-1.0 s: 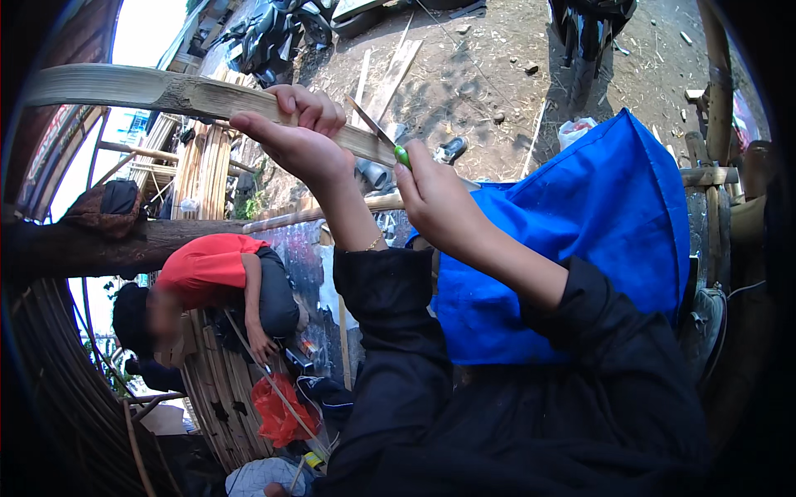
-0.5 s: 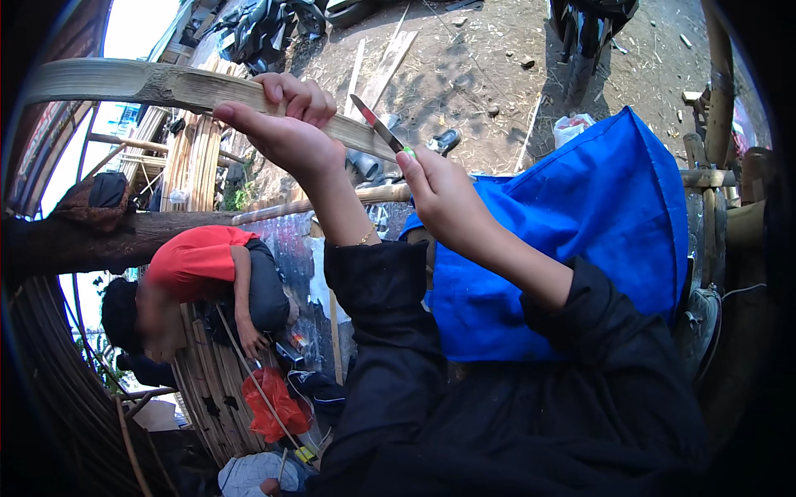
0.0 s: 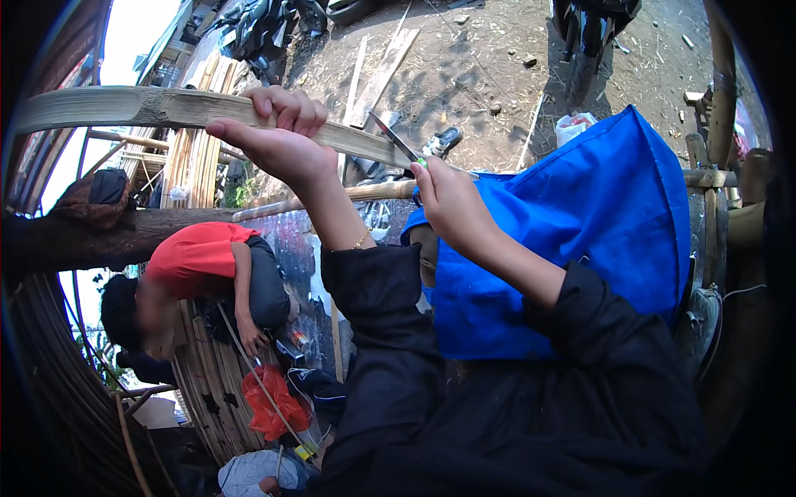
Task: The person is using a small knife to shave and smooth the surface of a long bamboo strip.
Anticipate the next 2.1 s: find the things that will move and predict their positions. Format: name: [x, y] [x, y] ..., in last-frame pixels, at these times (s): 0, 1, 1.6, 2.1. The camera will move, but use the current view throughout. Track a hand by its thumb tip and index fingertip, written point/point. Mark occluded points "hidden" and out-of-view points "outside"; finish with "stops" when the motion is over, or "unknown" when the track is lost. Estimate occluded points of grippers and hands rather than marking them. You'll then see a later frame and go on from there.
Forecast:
small knife with green handle: [409, 153] [440, 167] [513, 120] [693, 173]
left hand: [194, 133]/[267, 110] [192, 127]/[269, 104] [190, 124]/[261, 103] [186, 112]/[257, 98]
right hand: [416, 167]/[431, 186] [437, 176]/[453, 187] [520, 129]/[537, 149] [693, 172]/[701, 185]

